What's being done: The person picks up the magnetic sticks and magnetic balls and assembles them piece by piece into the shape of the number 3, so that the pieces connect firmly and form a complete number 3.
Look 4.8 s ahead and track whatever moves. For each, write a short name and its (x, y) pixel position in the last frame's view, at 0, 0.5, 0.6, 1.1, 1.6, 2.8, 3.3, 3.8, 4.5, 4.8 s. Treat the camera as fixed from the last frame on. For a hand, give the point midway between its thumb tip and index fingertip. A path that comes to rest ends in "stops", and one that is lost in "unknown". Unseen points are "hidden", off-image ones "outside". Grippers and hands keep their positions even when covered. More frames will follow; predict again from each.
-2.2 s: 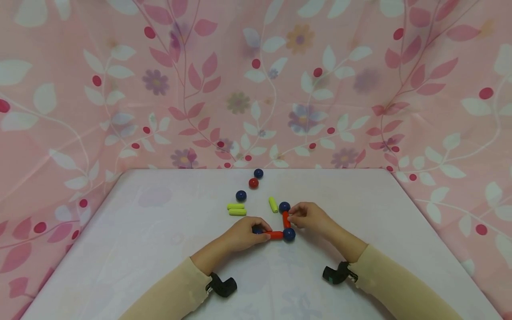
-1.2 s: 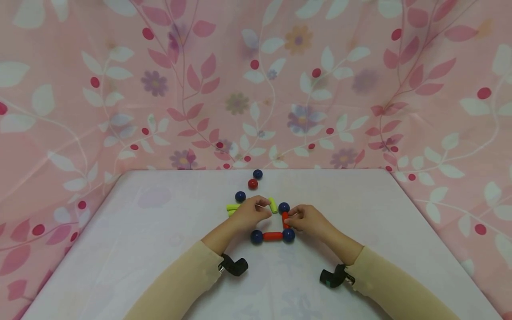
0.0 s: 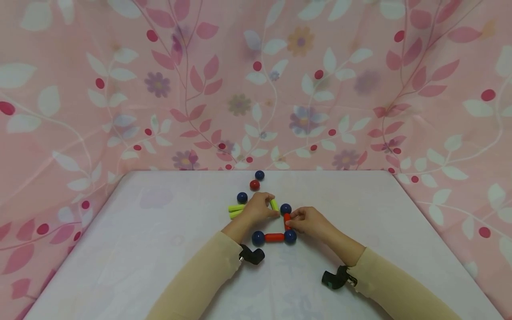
yellow-green magnetic stick: (274, 205) (273, 205) (273, 204) (274, 199) (276, 194) (283, 195) stops
left hand: (276, 206) (275, 206) (275, 205) (275, 200) (276, 193) (282, 197) stops

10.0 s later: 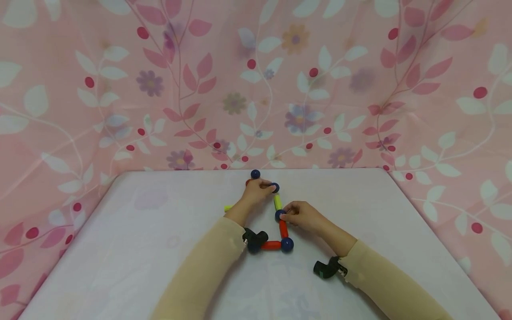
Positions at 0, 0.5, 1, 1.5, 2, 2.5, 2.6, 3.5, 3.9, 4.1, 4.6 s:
left hand: (272, 186) (273, 190) (274, 191) (274, 191) (274, 191) (268, 188) (267, 188) (243, 194) (236, 199) (234, 201) (230, 204)

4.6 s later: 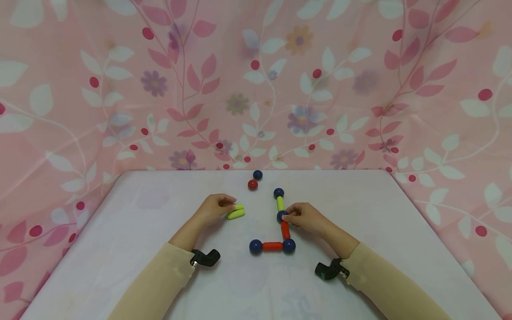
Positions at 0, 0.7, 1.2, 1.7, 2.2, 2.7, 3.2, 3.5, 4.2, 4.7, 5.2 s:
yellow-green magnetic stick: (238, 208) (238, 207) (238, 206) (238, 206) (238, 205) (239, 204) (243, 200) (250, 195) (263, 194) (267, 193) (268, 193)
left hand: (233, 205) (233, 206) (233, 206) (233, 204) (233, 203) (234, 203) (239, 199) (247, 195) (259, 193) (262, 193) (263, 193)
right hand: (282, 218) (282, 218) (283, 218) (284, 218) (286, 198) (280, 191) stops

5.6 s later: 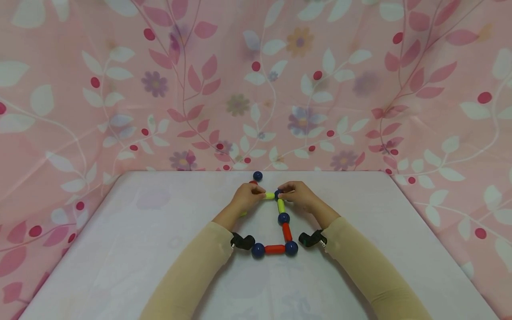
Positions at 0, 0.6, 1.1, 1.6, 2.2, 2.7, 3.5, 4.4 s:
left hand: (263, 195) (262, 196) (259, 196) (255, 193) (249, 184) (253, 185) (252, 185) (250, 189)

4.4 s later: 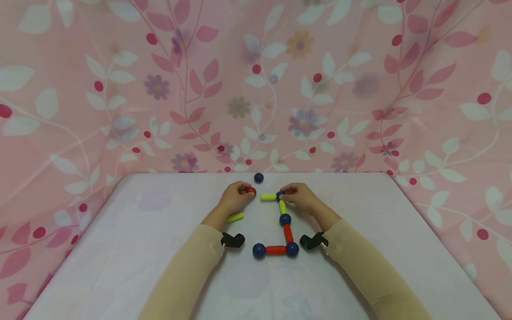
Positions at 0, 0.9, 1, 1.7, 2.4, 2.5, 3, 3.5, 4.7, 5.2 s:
left hand: (251, 191) (254, 195) (255, 195) (254, 195) (254, 196) (254, 196) (251, 197) (246, 203) (234, 216) (234, 218)
right hand: (278, 195) (278, 194) (278, 194) (278, 194) (278, 194) (278, 194) (278, 194) (283, 197) (283, 218) (283, 218)

